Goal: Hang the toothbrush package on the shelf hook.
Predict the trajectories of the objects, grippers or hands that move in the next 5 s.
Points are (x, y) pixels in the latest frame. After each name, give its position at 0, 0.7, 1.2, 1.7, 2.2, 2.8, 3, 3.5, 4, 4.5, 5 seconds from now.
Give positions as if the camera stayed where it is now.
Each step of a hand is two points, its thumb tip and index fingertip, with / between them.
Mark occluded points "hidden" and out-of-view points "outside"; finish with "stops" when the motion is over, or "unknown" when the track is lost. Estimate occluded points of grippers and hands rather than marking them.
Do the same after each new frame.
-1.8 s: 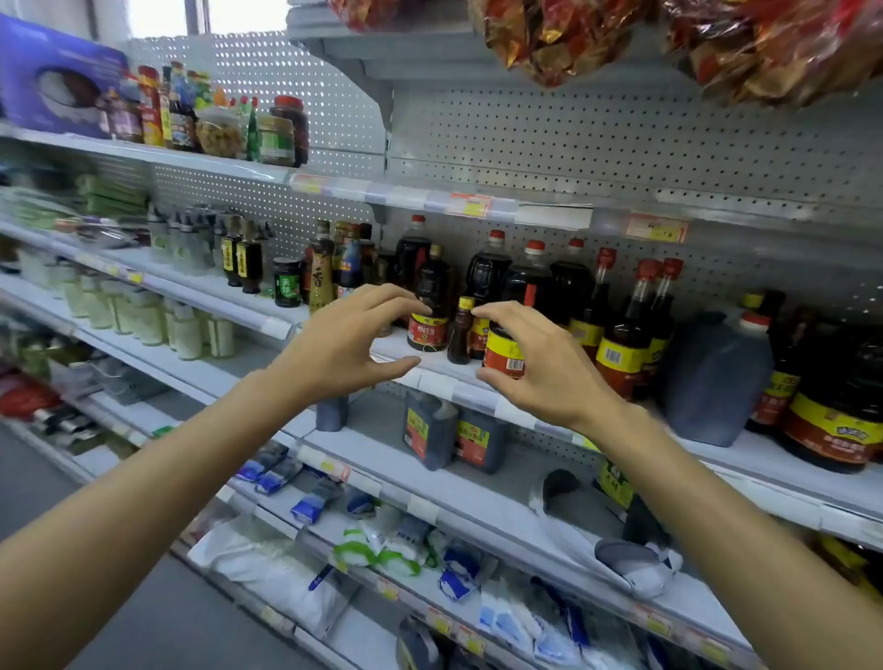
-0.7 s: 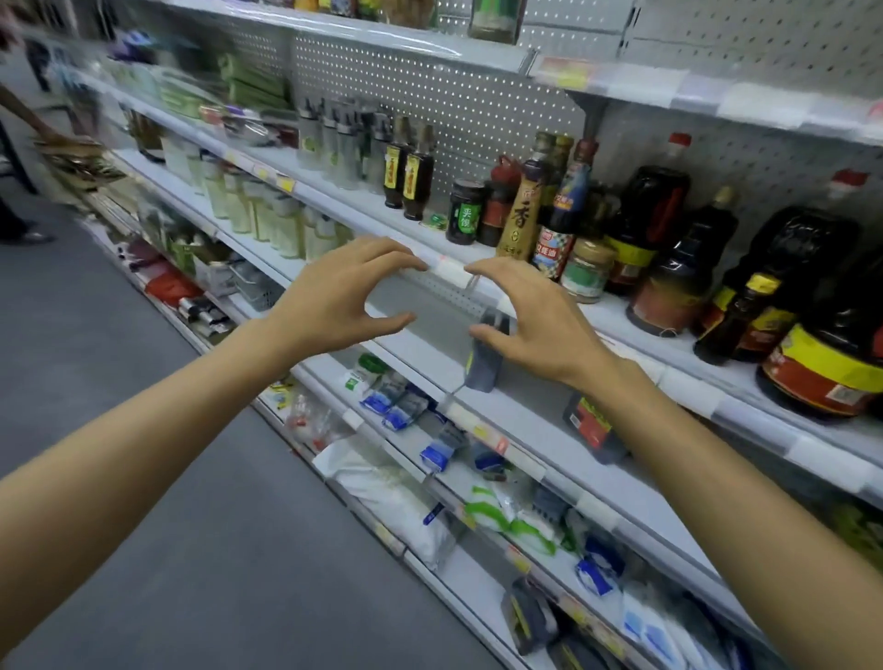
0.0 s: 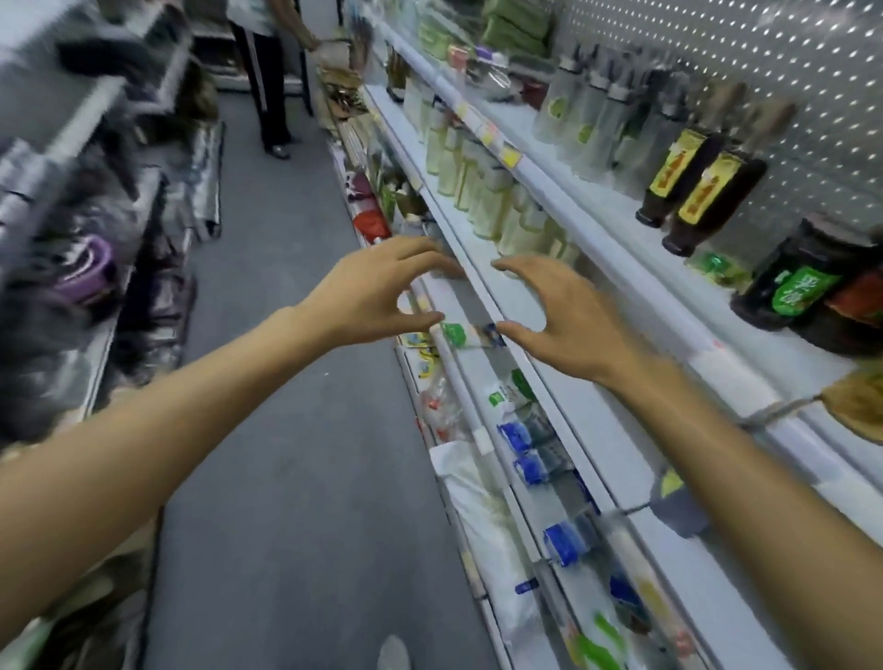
left hand: (443, 312)/(457, 267) (285, 234)/(284, 201) (150, 185)/(146, 155) outside outside outside outside outside outside outside outside
right hand: (498, 326)/(499, 267) (334, 244)/(321, 204) (199, 187)/(182, 150) (52, 170)/(12, 134) outside outside outside outside outside outside outside

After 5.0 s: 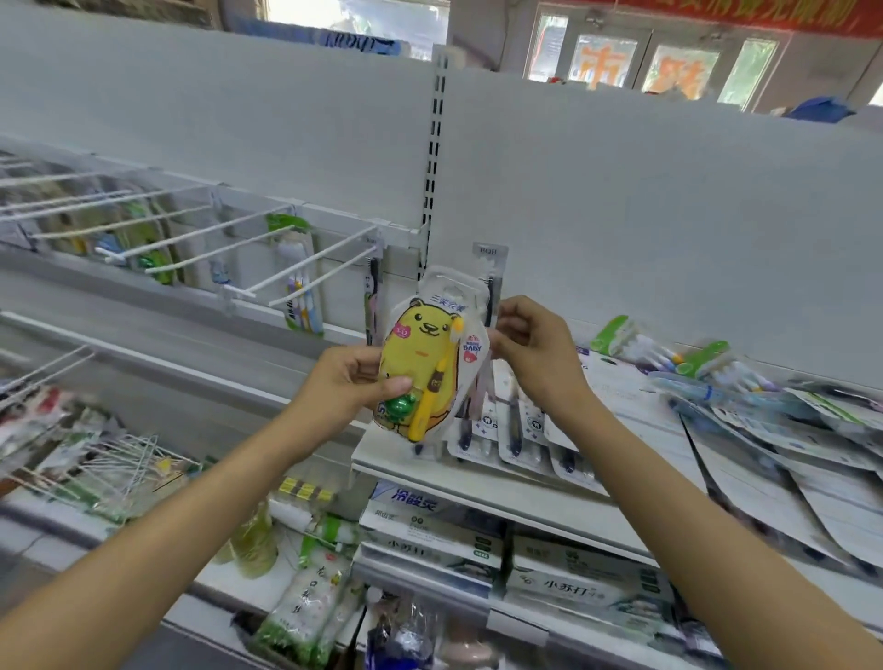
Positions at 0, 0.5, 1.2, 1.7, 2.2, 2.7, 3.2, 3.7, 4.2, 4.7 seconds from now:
bear package with yellow toothbrush: (429, 356) (269, 400) (192, 391) (218, 367) (216, 363) (190, 349) (116, 329) (34, 309) outside outside
slim single toothbrush package: (484, 329) (356, 352) (323, 351) (359, 322) (366, 304) (374, 307) stops
left hand: (408, 387)/(418, 366) (219, 424)/(258, 404) (124, 407)/(181, 393) (163, 375)/(206, 369) (172, 368)/(205, 363) (147, 357)/(176, 351) (76, 344)/(94, 331) outside/(8, 322) outside outside
right hand: (482, 333)/(492, 325) (343, 354)/(360, 347) (307, 335)/(317, 331) (350, 309)/(359, 303) (363, 299)/(357, 301) (292, 343)/(292, 328) (104, 311)/(106, 303) (20, 288)/(28, 288) outside outside

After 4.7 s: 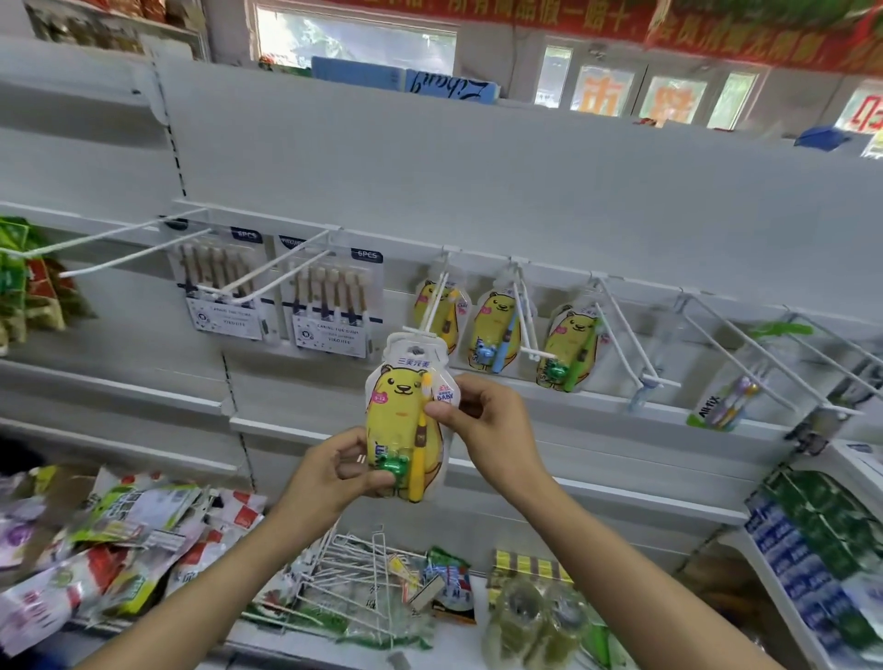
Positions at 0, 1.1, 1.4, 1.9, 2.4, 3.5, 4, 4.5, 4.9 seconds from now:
bear package with yellow toothbrush: (407, 417) (432, 346) (437, 323) stops
left hand: (396, 477)/(389, 450) (413, 389)/(414, 374) (423, 361)/(425, 350) (415, 366)/(400, 354) (493, 414)/(500, 390) outside outside outside outside
right hand: (426, 402)/(425, 396) (447, 332)/(446, 325) (451, 311)/(452, 311) (463, 323)/(473, 321) (559, 426)/(555, 393) outside outside outside outside

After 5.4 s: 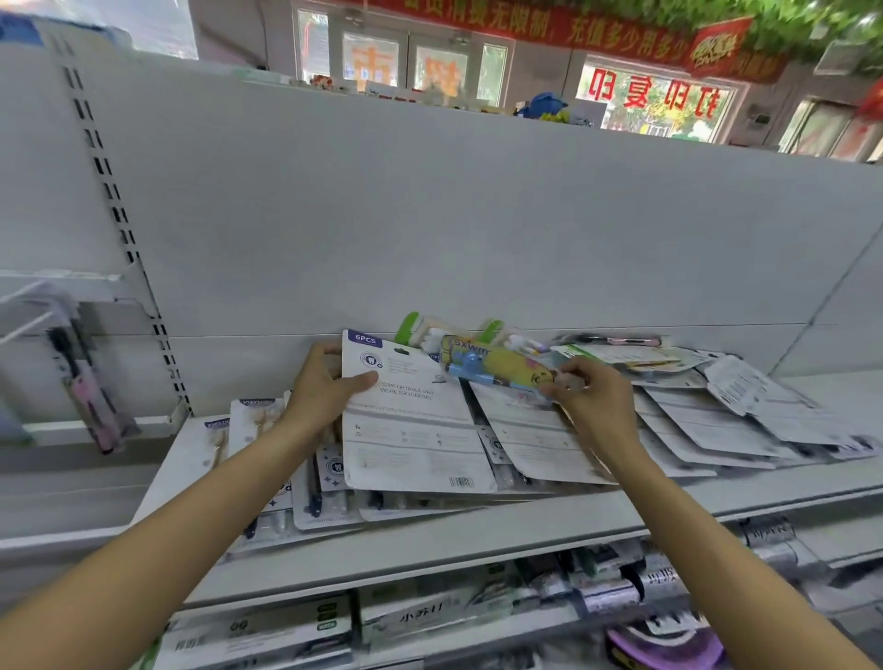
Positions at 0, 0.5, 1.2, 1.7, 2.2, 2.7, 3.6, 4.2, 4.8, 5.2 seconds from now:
bear package with blue toothbrush: (502, 366) (467, 310) (296, 396) (268, 396) (120, 464) outside outside outside outside outside
white six-piece toothbrush pack: (411, 414) (336, 413) (123, 482) (76, 516) outside outside outside hidden hidden outside
left hand: (376, 378)/(351, 356) (285, 377)/(279, 356) (67, 426)/(80, 394) (14, 457)/(29, 433) outside outside unknown
right hand: (545, 386)/(555, 377) (510, 305)/(522, 318) (258, 378)/(300, 316) (259, 388)/(262, 366) (53, 480)/(81, 452) outside outside outside unknown

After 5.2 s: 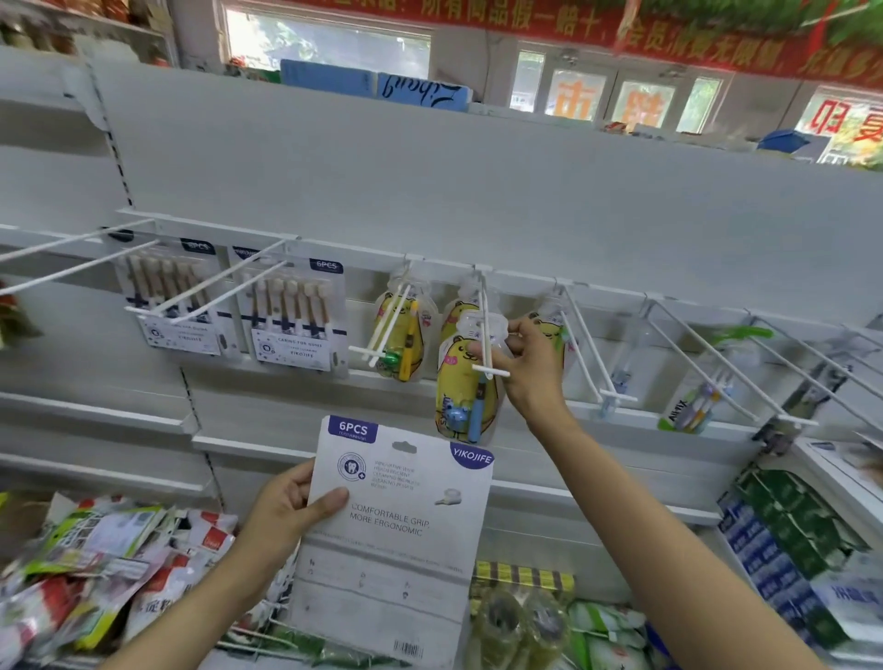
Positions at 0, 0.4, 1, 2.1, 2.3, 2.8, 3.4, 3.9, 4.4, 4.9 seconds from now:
bear package with blue toothbrush: (470, 378) (471, 337) stops
white six-piece toothbrush pack: (390, 540) (378, 515) (348, 486) (272, 460) (241, 450) (111, 425) (37, 377) (113, 341) (163, 302) (168, 298)
left hand: (354, 508)/(353, 467) (340, 488)/(335, 454) (303, 460)/(299, 433) (249, 493)/(238, 427) (200, 495)/(136, 427) (47, 477)/(47, 463) outside (48, 370)/(43, 359) (115, 327)/(107, 324) (107, 337)/(89, 305)
right hand: (471, 346)/(493, 338) (473, 310)/(483, 320) (493, 363)/(515, 339) (313, 439)/(299, 455) (283, 436)/(265, 436) (144, 409)/(125, 405) (69, 353)/(60, 349) (127, 323)/(118, 316) (180, 285)/(165, 287) (191, 302)/(204, 289)

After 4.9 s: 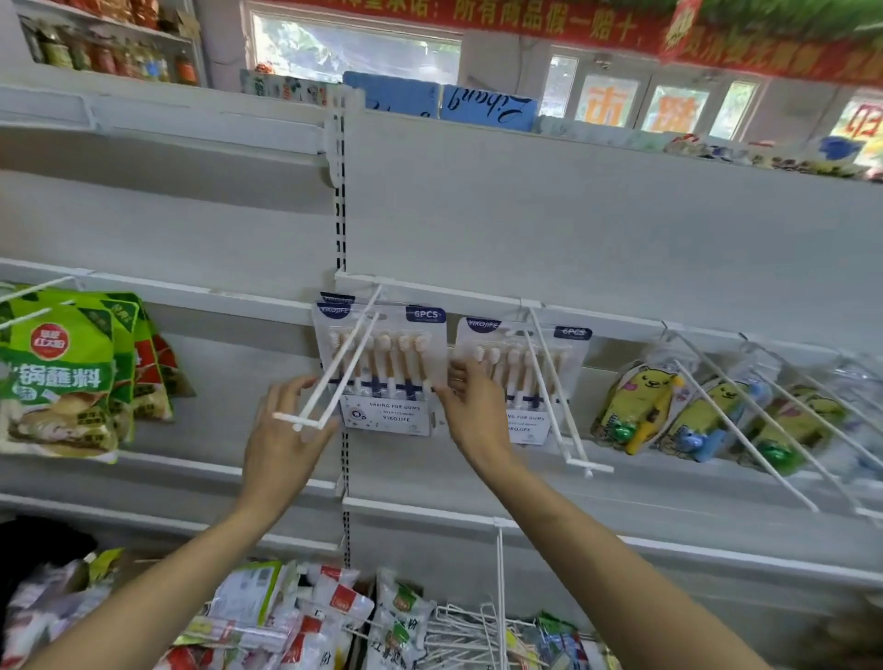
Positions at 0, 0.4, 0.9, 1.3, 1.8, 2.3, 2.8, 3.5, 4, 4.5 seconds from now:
left hand: (337, 422)/(316, 385) (484, 496)/(494, 452) (823, 637)/(819, 575) outside outside outside outside outside outside outside
right hand: (440, 382)/(443, 364) (545, 508)/(535, 465) outside outside outside outside outside outside outside outside

